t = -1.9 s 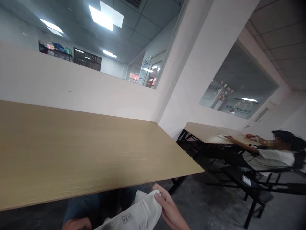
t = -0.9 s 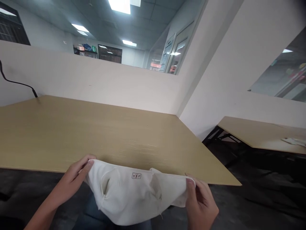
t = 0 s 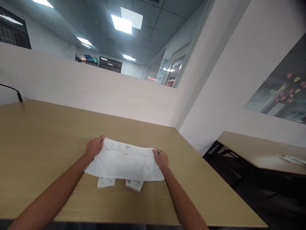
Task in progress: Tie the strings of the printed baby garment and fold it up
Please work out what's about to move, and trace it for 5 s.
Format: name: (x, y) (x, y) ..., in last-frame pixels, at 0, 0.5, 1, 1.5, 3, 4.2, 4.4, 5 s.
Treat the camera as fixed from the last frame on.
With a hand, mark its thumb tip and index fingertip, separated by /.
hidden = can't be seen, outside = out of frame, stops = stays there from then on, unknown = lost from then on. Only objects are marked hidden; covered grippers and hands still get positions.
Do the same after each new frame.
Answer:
white printed baby garment: (126, 164) (124, 162) (130, 161) (132, 164) (132, 160) (129, 158) (128, 157) (127, 159)
right hand: (154, 149)/(156, 156) (155, 150)/(157, 154) (157, 147)/(156, 151) (153, 143)/(151, 144) (154, 161)/(153, 158) (154, 150)/(153, 148) (137, 163)/(133, 166) (132, 174)/(131, 178)

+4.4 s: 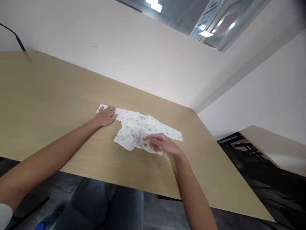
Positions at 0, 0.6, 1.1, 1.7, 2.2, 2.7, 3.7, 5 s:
right hand: (149, 139)/(144, 141) (142, 148)/(140, 151) (126, 150)/(126, 150) (130, 147)/(129, 150) (142, 137)/(139, 138) (143, 123)/(141, 123) (138, 124)/(139, 127) (149, 154)/(147, 154)

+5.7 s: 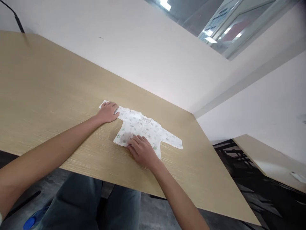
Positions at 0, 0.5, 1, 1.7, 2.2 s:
left hand: (118, 113)/(118, 109) (120, 113)/(120, 110) (121, 112)/(120, 106) (137, 139)/(141, 129) (117, 112)/(115, 106)
right hand: (129, 146)/(129, 147) (154, 134)/(153, 128) unknown

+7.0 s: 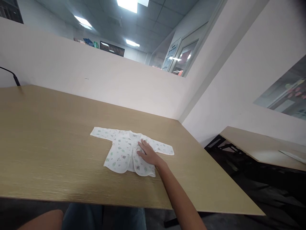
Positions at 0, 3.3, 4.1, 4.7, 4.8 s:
right hand: (137, 151)/(139, 142) (138, 148)/(138, 140) (155, 143)/(156, 139) (135, 153)/(136, 143) (135, 154)/(136, 144)

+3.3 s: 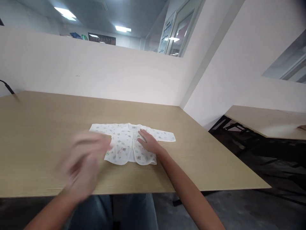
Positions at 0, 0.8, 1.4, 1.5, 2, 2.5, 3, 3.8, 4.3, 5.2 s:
white printed baby garment: (131, 143) (130, 142) (130, 145) (130, 146) (130, 148) stops
right hand: (138, 139)/(138, 131) (155, 132)/(156, 128) (135, 144)/(135, 134) (135, 145)/(135, 135) (134, 134)/(132, 132) (135, 133)/(134, 135) (133, 136)/(133, 137) (132, 136)/(133, 137) (133, 135)/(133, 137) (137, 139)/(135, 138)

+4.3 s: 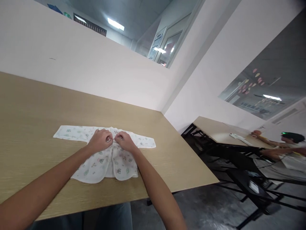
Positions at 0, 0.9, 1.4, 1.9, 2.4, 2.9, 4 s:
left hand: (110, 139)/(109, 140) (109, 147)/(110, 149) (109, 150)/(110, 150) (110, 150)/(109, 150) (110, 150)/(110, 151) (109, 150)/(110, 151) (109, 150)/(107, 151)
right hand: (116, 138)/(116, 140) (119, 143)/(117, 142) (116, 150)/(118, 151) (117, 147)/(115, 151) (115, 150)/(115, 151) stops

